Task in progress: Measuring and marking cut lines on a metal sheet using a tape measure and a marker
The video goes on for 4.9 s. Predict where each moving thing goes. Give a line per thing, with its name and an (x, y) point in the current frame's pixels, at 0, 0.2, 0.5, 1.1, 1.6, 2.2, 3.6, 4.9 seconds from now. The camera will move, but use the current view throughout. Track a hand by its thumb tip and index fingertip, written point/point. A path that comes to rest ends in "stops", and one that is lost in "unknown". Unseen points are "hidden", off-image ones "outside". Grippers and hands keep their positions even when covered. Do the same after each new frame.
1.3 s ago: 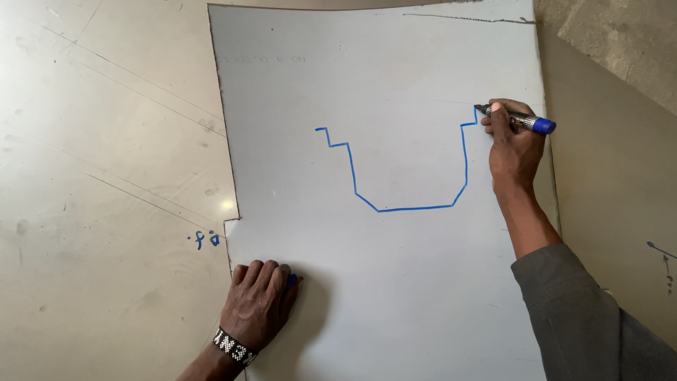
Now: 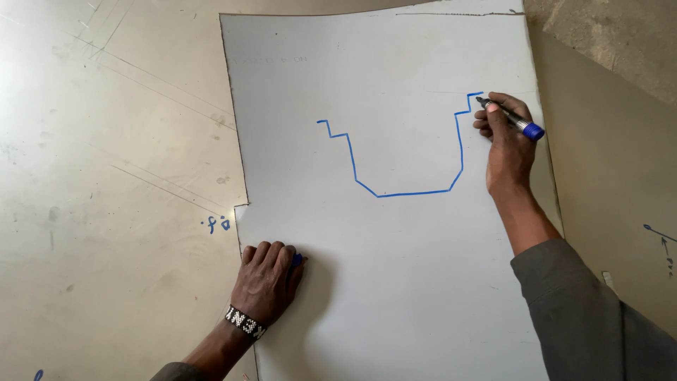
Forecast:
black marker with blue end: (511, 117) (487, 149) (444, 207) outside outside outside outside (560, 287)
blue marker cap: (297, 259) (296, 260) (291, 261) (288, 317) (263, 365) (284, 374) outside hidden
yellow tape measure: hidden hidden outside outside outside outside outside (501, 274)
left hand: (300, 263)/(290, 259) (304, 264)/(290, 260) (302, 267)/(287, 261) (276, 300)/(297, 312) (246, 354)/(269, 355) (290, 372)/(290, 360) outside unknown
right hand: (491, 108)/(490, 99) (467, 138)/(468, 127) (416, 208)/(434, 176) outside/(400, 351) outside outside outside (512, 272)/(543, 275)

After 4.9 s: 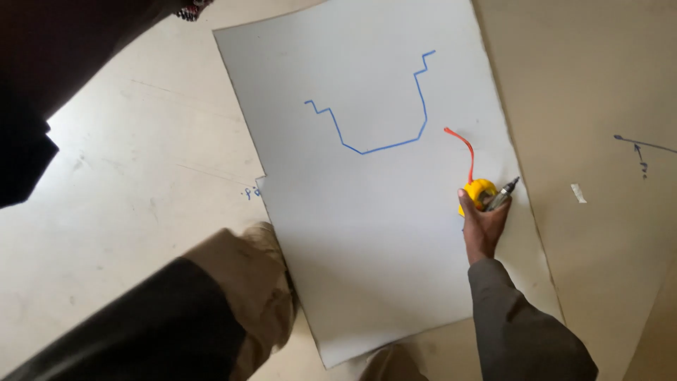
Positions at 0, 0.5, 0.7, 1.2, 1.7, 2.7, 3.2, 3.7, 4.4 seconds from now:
black marker with blue end: (500, 197) (435, 81) hidden hidden hidden hidden outside outside outside
blue marker cap: hidden (402, 134) outside hidden hidden hidden hidden outside hidden
yellow tape measure: (478, 196) (416, 85) outside hidden hidden hidden outside outside outside
right hand: (460, 190)/(492, 190) (420, 55)/(417, 68) unknown

